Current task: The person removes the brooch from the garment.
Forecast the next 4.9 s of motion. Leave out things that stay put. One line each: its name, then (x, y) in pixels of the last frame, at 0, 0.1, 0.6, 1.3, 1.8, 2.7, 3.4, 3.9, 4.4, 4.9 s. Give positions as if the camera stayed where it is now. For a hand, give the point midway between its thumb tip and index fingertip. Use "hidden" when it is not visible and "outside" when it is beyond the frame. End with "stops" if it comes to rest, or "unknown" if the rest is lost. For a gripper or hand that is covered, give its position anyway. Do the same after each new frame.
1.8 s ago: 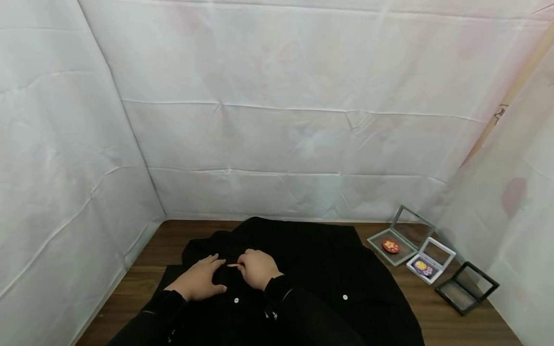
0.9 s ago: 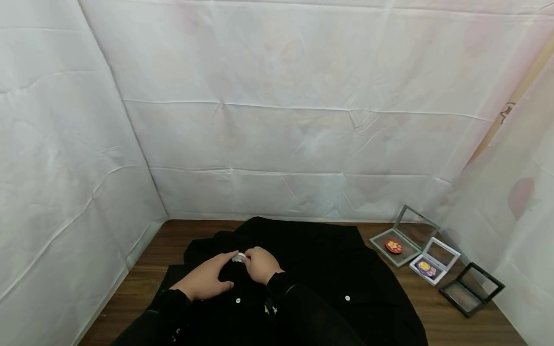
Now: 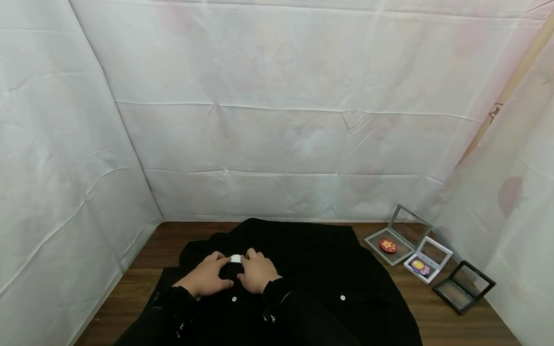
right hand: (237, 268) (237, 268) (237, 269) (232, 274) stops

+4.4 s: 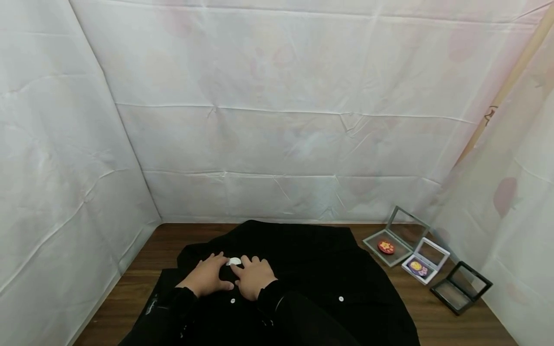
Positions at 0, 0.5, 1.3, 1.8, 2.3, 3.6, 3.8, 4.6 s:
right hand: (229, 277) (230, 279) (230, 277) (229, 278) (229, 277) (236, 263) stops

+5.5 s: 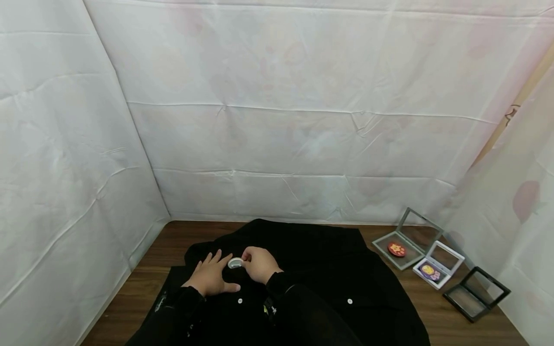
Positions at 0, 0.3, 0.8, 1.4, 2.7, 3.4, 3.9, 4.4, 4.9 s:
round orange and yellow brooch: (235, 263) (233, 264) (230, 264) (229, 264) (270, 265) (294, 294) (291, 299) (286, 284) (287, 278)
right hand: (239, 266) (236, 266) (234, 265) (232, 266) (273, 268) (296, 296) (292, 300) (287, 288) (289, 282)

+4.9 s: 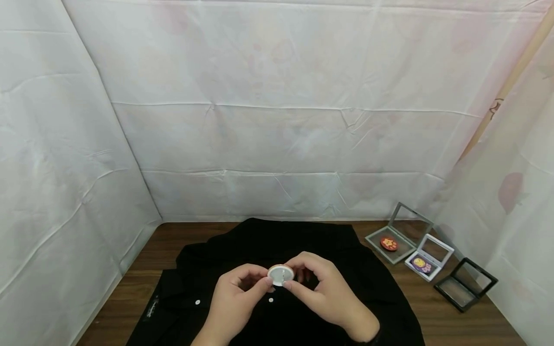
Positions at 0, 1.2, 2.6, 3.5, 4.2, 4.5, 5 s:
round orange and yellow brooch: (280, 276) (286, 280) (284, 283) (280, 286) (308, 276) (335, 270) (391, 274)
left hand: (271, 280) (277, 286) (279, 286) (278, 288) (268, 291) (258, 302) (246, 317)
right hand: (282, 280) (286, 283) (281, 284) (279, 290) (298, 278) (326, 271) (384, 276)

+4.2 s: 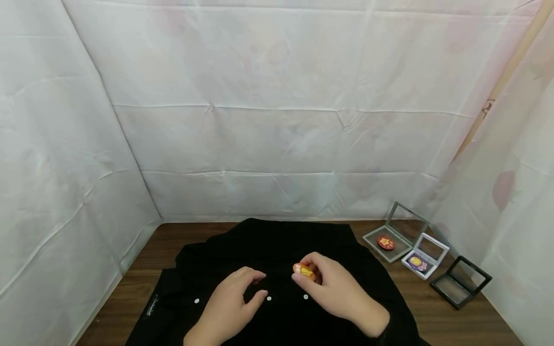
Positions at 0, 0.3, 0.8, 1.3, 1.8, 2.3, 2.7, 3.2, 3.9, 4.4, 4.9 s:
round orange and yellow brooch: (305, 273) (331, 268) (386, 272) (439, 281) (447, 286) (449, 288) (450, 285) (449, 283) (452, 286) (450, 283) hidden
left hand: (266, 289) (256, 300) (244, 314) stops
right hand: (295, 275) (323, 269) (380, 273) (438, 284) (449, 291) (453, 293) (453, 289) stops

